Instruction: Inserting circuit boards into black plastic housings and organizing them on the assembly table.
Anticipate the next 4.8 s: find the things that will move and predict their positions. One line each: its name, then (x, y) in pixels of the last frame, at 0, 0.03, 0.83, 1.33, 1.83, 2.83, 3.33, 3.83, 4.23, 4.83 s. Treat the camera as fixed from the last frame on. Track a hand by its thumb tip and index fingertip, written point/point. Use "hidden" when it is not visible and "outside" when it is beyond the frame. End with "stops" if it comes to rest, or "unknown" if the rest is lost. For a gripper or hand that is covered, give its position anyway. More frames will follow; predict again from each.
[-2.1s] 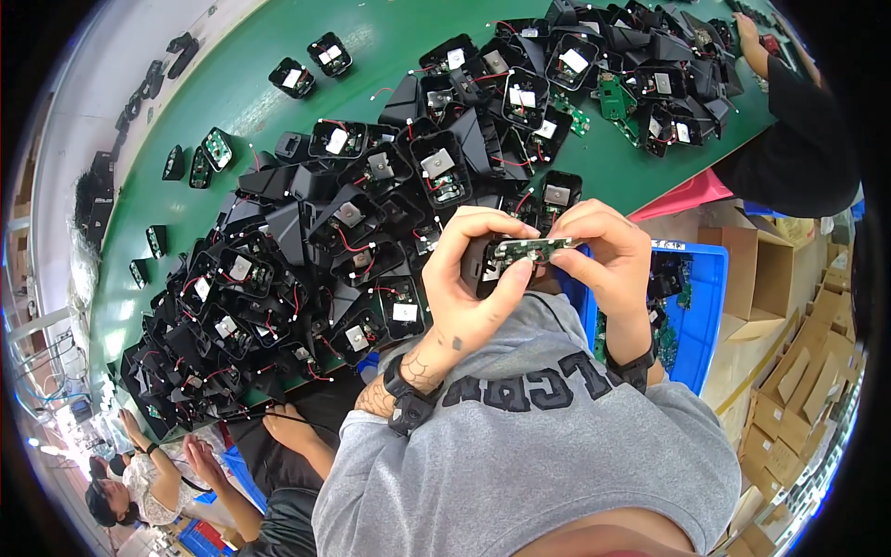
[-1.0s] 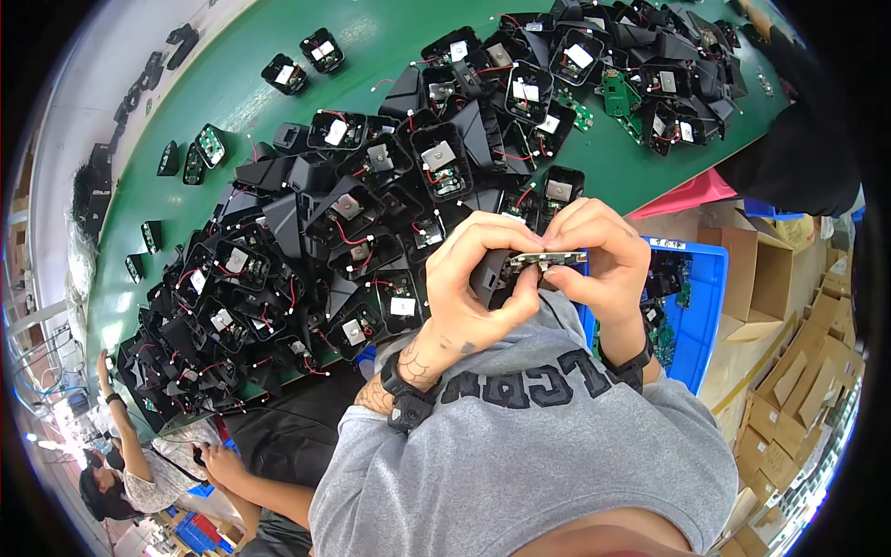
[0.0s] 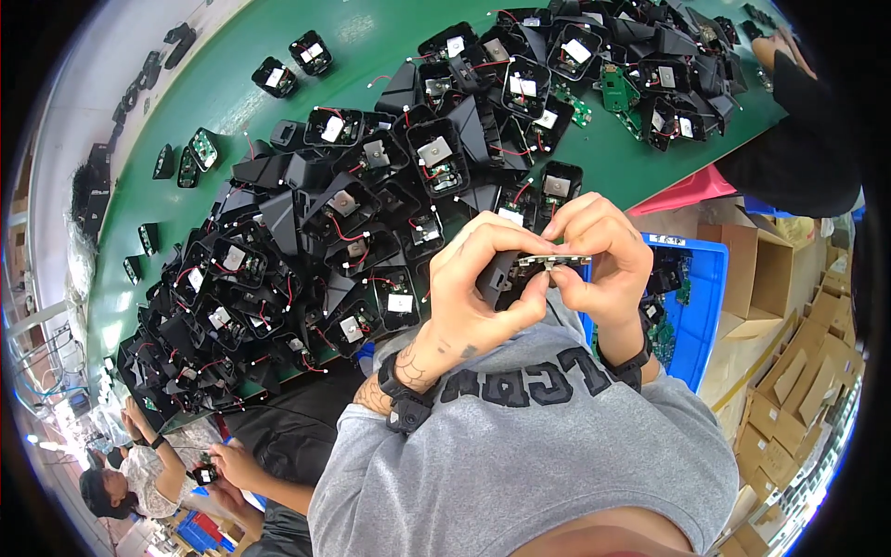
black plastic housing: (498, 278) (499, 279) (511, 275) (512, 275) (510, 274) (494, 228) (490, 215) (490, 205) (515, 234) (521, 251)
green circuit board: (553, 260) (553, 260) (539, 249) (537, 251) (535, 251) (528, 227) (507, 213) (498, 210) (520, 242) (521, 254)
left hand: (538, 279)/(539, 247) (538, 279)/(539, 247) (539, 271)/(531, 236) (538, 274)/(531, 241) (538, 272)/(531, 242) (524, 258)/(508, 183) (494, 225)/(484, 164) (501, 226)/(487, 155) (517, 251)/(518, 170) (518, 264)/(515, 171)
right hand: (547, 271)/(569, 257) (548, 271)/(570, 257) (558, 250)/(565, 246) (558, 252)/(565, 249) (556, 256)/(564, 249) (544, 258)/(555, 230) (518, 250)/(529, 219) (522, 249)/(524, 221) (530, 248)/(539, 223) (528, 245)/(513, 194)

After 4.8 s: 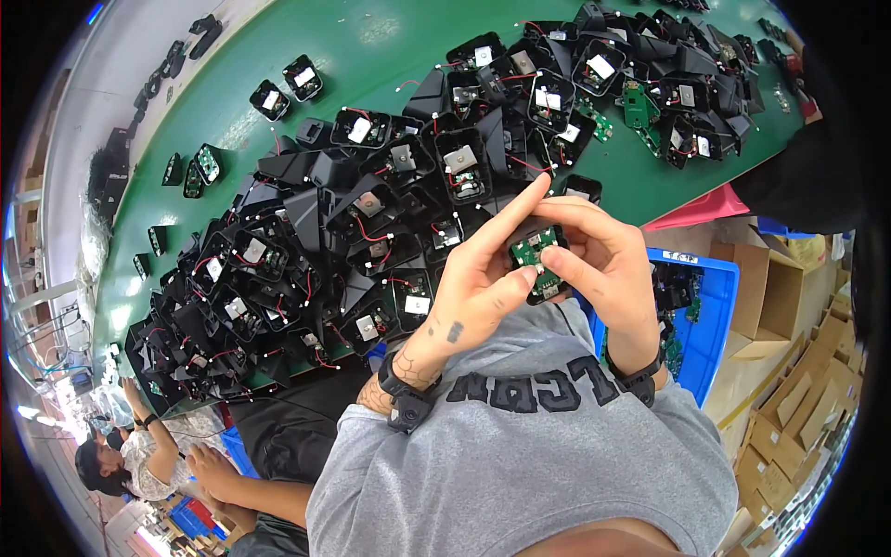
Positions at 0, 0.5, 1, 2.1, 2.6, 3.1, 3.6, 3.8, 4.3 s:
black plastic housing: (539, 259) (528, 254) (361, 17) (324, 39) stops
green circuit board: (539, 262) (528, 257) (361, 16) (323, 37) stops
left hand: (536, 272)/(537, 181) (527, 273)/(532, 184) (345, 9)/(332, 0) (587, 158)/(611, 135) (600, 176)/(655, 169) (559, 199)/(632, 179) (524, 365)/(538, 337) (529, 346)/(546, 316) (542, 345)/(565, 315)
right hand: (547, 254)/(534, 204) (536, 252)/(524, 207) (602, 150)/(608, 128) (610, 159)/(613, 139) (683, 260)/(692, 251) (670, 304)/(675, 306) (615, 362)/(643, 358) (611, 358)/(651, 350) (637, 369)/(664, 356)

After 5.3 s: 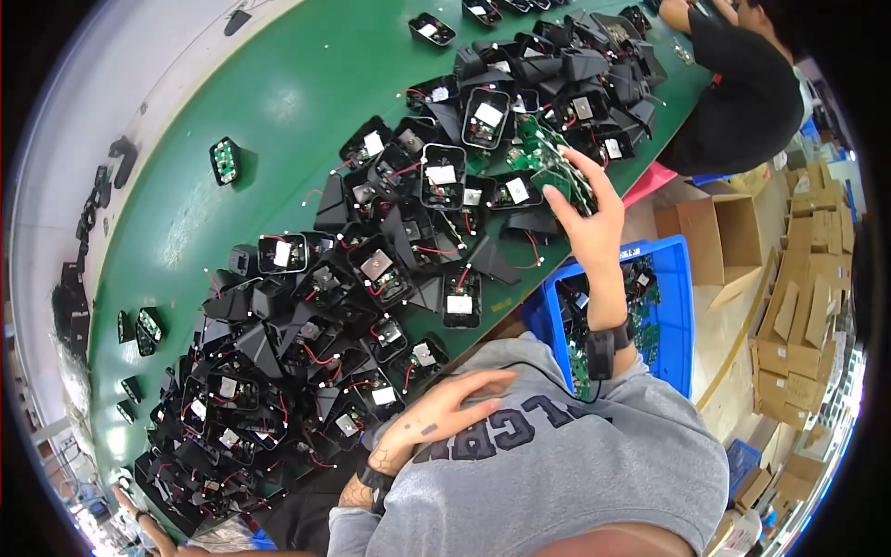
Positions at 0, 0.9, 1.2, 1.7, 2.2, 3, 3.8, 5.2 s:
black plastic housing: (432, 29) (432, 29) (432, 29) (422, 50) (280, 87) (442, 362) (423, 344) (392, 355)
green circuit board: hidden hidden hidden (536, 117) (565, 125) (504, 308) (449, 334) (427, 318)
bunch of green circuit boards: (560, 170) (528, 142) (545, 155) stops
left hand: (498, 406)/(512, 374) (299, 280)/(313, 244) (387, 48)/(369, 56) (403, 47)/(401, 35) (274, 63)/(308, 64) (449, 371)/(424, 294) (452, 351)/(420, 294) (400, 324)/(398, 328)
right hand: (552, 189)/(570, 153) (541, 133)/(540, 110) (547, 129)/(549, 107) (550, 131)/(555, 118) (581, 138)/(588, 127) (503, 299)/(510, 294) (461, 337)/(457, 320) (452, 347)/(454, 338)

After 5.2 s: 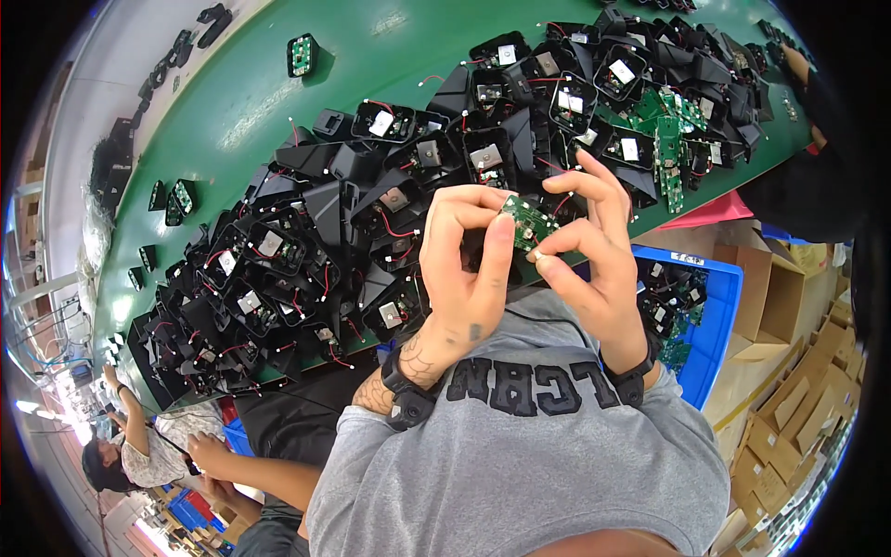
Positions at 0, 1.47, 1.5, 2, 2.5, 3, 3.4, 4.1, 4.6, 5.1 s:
black plastic housing: (487, 245) (529, 234) (530, 234) (532, 240) (532, 238) (530, 239) (517, 244) (523, 249) stops
green circuit board: (529, 224) (537, 236) (537, 236) (540, 241) (542, 240) (540, 240) (529, 244) (531, 253) stops
left hand: (501, 219)/(496, 225) (532, 250)/(519, 245) (533, 250)/(521, 245) (534, 255)/(521, 253) (534, 252)/(524, 250) (531, 251)/(521, 249) (524, 251)/(515, 250) (531, 259)/(517, 259) (532, 258)/(520, 256) (535, 263)/(524, 263)
right hand: (542, 264)/(547, 256) (540, 264)/(553, 261) (541, 264)/(553, 262) (544, 267)/(558, 267) (548, 265)/(564, 267) (548, 265)/(559, 266) (540, 267)/(539, 256) (540, 275)/(539, 261) (544, 281)/(546, 265) (543, 279)/(544, 268)

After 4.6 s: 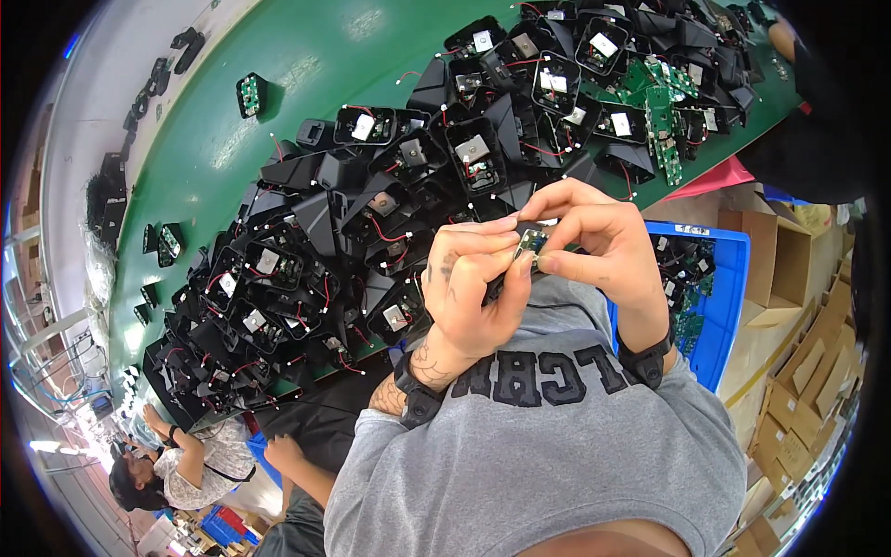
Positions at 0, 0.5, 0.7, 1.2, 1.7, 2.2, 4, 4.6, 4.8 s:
black plastic housing: (521, 242) (523, 241) (519, 241) (494, 263) (511, 276) (515, 247) (527, 239) (535, 241) (539, 240)
green circuit board: (530, 245) (533, 248) (529, 248) (535, 260) (546, 245) (543, 229) (530, 241) (535, 241) (537, 240)
left hand: (529, 250)/(516, 250) (533, 255)/(520, 256) (529, 253)/(514, 254) (508, 230)/(503, 241) (529, 302)/(512, 241) (530, 259)/(502, 189) (519, 245)/(512, 172) (526, 254)/(522, 183) (527, 258)/(525, 188)
right hand: (544, 272)/(544, 256) (543, 270)/(543, 258) (536, 264)/(537, 254) (548, 301)/(547, 242) (563, 294)/(567, 233) (544, 290)/(555, 210) (543, 274)/(542, 237) (554, 250)/(559, 187) (547, 240)/(536, 190)

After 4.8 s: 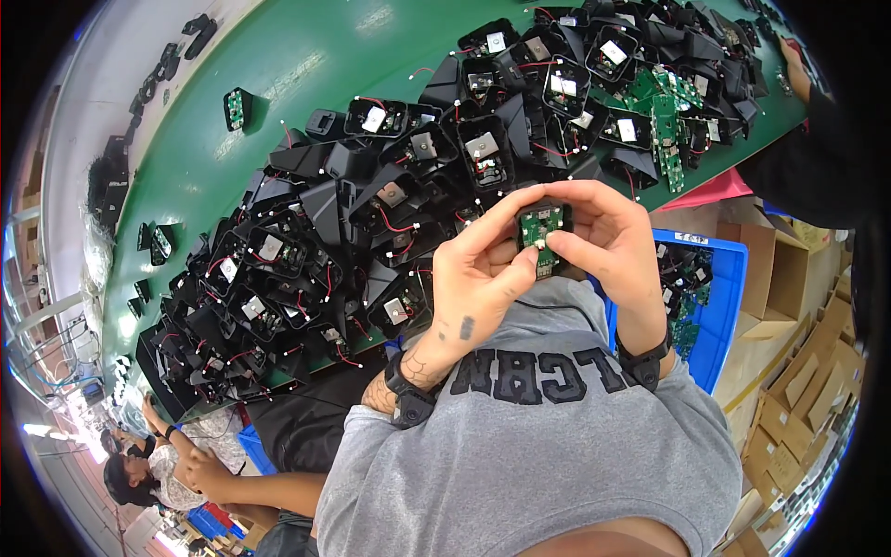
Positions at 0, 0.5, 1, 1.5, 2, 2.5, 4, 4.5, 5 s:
black plastic housing: (544, 237) (552, 252) (343, 35) (403, 16) (377, 29) stops
green circuit board: (543, 237) (553, 256) (341, 34) (401, 15) (377, 27) stops
black plastic housing: hidden outside outside outside outside outside (543, 241) (541, 241) (534, 232)
green circuit board: hidden (677, 170) (677, 170) (671, 190) (673, 180) (676, 182) (567, 262) (566, 264) (566, 249)
left hand: (532, 255)/(533, 186) (549, 257)/(548, 198) (332, 29)/(340, 7) (397, 11)/(389, 12) outside outside (560, 266)/(560, 197) (557, 269)/(560, 200) (560, 253)/(540, 183)
right hand: (552, 238)/(544, 189) (578, 251)/(574, 207) (665, 189)/(679, 179) (651, 217)/(666, 206) (654, 201)/(667, 192) (659, 204)/(676, 196) (582, 308)/(587, 257) (580, 310)/(586, 257) (575, 285)/(581, 241)

